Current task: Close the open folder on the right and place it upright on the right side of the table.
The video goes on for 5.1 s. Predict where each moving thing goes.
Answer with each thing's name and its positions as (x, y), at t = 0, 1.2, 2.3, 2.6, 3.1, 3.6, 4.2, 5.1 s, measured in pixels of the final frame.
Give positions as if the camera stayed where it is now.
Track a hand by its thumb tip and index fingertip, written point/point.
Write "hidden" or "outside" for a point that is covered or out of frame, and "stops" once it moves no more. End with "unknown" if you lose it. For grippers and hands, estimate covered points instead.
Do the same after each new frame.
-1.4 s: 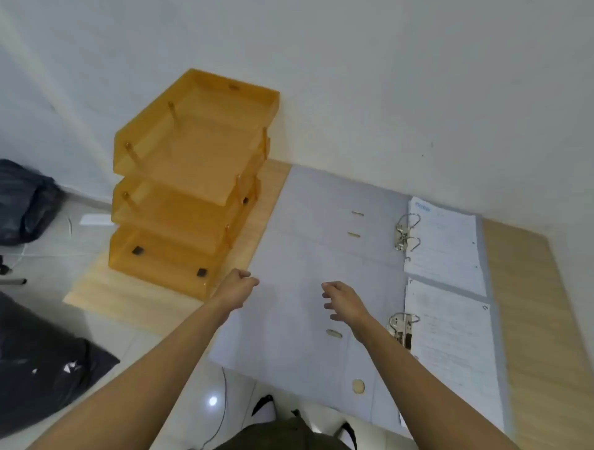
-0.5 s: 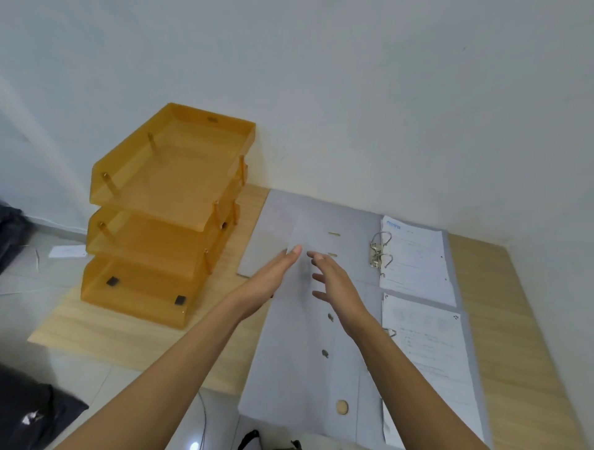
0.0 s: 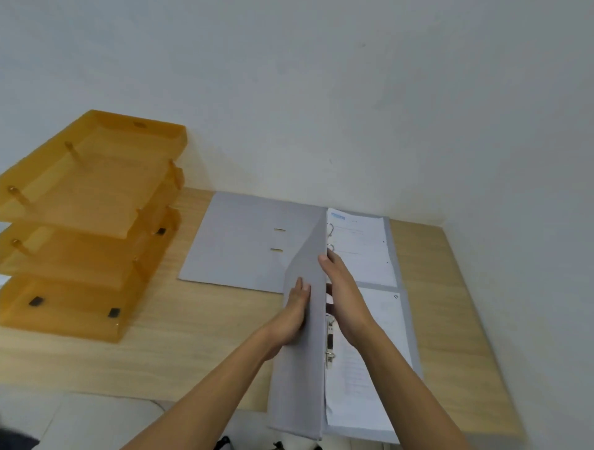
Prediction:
grey lever arch binder: (329, 339) (361, 354) (373, 361) (399, 344) (467, 287) (495, 268) (487, 246) (486, 234)
left hand: (309, 279)/(307, 276) (336, 337)/(322, 340) (328, 314)/(339, 337) (405, 291)/(416, 308) (517, 296)/(495, 255) (503, 303)/(497, 249) (499, 291)/(483, 240) (496, 276)/(484, 228)
right hand: (319, 256)/(319, 246) (396, 348)/(410, 326) (392, 333)/(395, 328) (427, 304)/(417, 299) (507, 263)/(516, 241) (529, 290)/(545, 266) (520, 280)/(521, 277) (504, 288)/(510, 271)

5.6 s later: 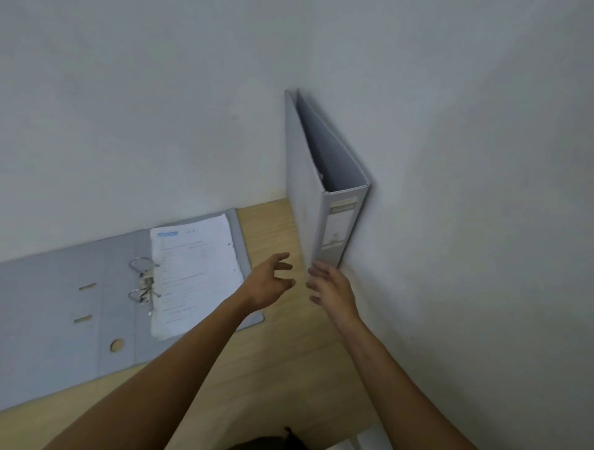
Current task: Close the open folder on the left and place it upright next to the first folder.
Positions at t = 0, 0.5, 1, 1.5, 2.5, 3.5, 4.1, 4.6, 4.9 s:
grey lever arch binder: (116, 297) (116, 297) (116, 297) (145, 296) (152, 286) (209, 284) (208, 297) (203, 293) (202, 272)
left hand: (294, 282)/(288, 253) (141, 337)/(149, 330) outside outside outside/(36, 279) (167, 327)/(129, 316) (178, 350)/(151, 347) (131, 319)/(173, 318) (137, 303)/(169, 297)
right hand: (311, 282)/(311, 263) (181, 323)/(178, 317) (72, 360)/(82, 345) (63, 376)/(81, 351) outside/(6, 287) (234, 311)/(251, 274) (214, 327)/(229, 306) (178, 317)/(207, 299) (151, 289)/(175, 290)

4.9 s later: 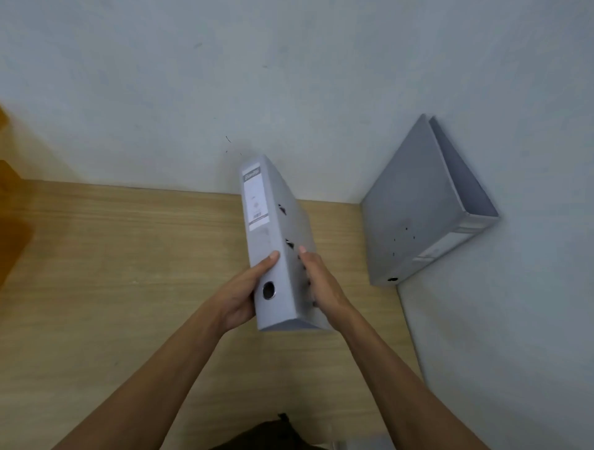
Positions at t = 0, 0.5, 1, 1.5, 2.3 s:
grey lever arch binder: (283, 246) (336, 219) (337, 234) (383, 231) (384, 205)
left hand: (281, 255)/(292, 259) (323, 287)/(314, 233) (338, 310)/(334, 274) (372, 297)/(359, 245) (380, 270)/(366, 228)
right hand: (300, 246)/(293, 254) (313, 257)/(335, 234) (356, 297)/(364, 264) (396, 291)/(395, 274) (397, 261)/(397, 267)

